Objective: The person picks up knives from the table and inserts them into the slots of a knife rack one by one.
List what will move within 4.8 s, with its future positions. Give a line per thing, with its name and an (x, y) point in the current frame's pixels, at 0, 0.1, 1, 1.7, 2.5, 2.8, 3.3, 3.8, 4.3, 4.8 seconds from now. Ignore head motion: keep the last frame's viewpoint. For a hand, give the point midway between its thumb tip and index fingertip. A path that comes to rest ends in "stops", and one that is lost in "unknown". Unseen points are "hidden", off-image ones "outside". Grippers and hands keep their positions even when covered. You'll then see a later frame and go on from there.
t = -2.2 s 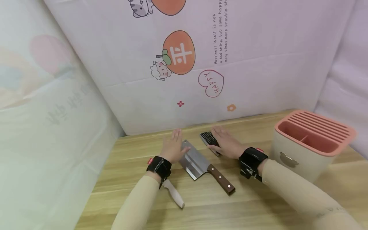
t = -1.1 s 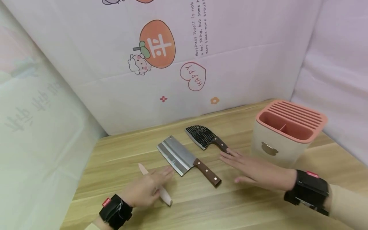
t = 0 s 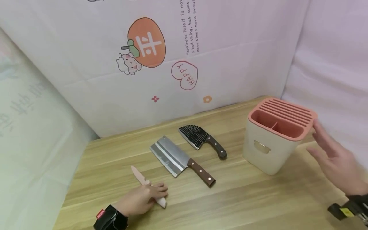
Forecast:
small pale pink paring knife: (148, 185) (148, 185) (151, 179) (177, 140) (262, 86) (259, 106) (258, 114) (255, 114) stops
left hand: (164, 196) (165, 197) (169, 194) (185, 139) (262, 73) (263, 95) (263, 108) (259, 109) (234, 120) (214, 165)
right hand: (315, 134) (315, 132) (301, 131) stops

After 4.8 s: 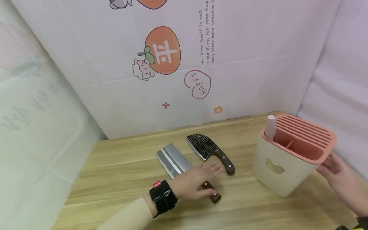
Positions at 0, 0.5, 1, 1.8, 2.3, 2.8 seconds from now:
steel cleaver with brown wooden handle: (183, 168) (183, 168) (185, 167) (193, 157) (200, 130) hidden
left hand: (224, 179) (214, 193) (213, 187) (213, 170) (212, 116) unknown

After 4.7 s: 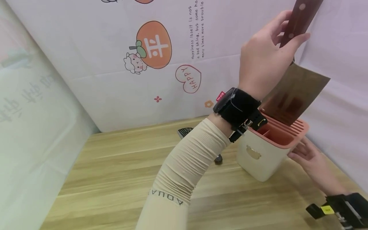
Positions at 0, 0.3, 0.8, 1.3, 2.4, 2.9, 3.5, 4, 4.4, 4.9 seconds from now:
steel cleaver with brown wooden handle: (292, 72) (290, 75) (290, 110) (278, 113) (274, 117) stops
black patterned curved knife with dark handle: (186, 133) (186, 133) (186, 133) (186, 133) (186, 133) (186, 133) (186, 133) (186, 133) (200, 137) (202, 137)
left hand: (306, 25) (300, 33) (297, 72) (287, 90) (284, 122) (224, 165) (222, 161) (225, 157) (224, 155) (225, 158)

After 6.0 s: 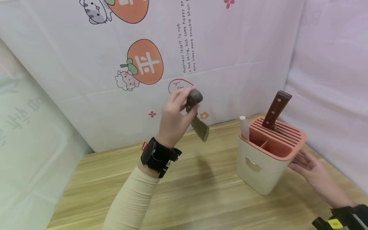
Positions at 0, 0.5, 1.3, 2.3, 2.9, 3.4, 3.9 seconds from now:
black patterned curved knife with dark handle: (196, 119) (215, 87) (259, 104) (259, 108) (268, 128) (268, 128) (275, 130)
left hand: (201, 97) (208, 52) (260, 60) (267, 70) (272, 98) (269, 100) (273, 102)

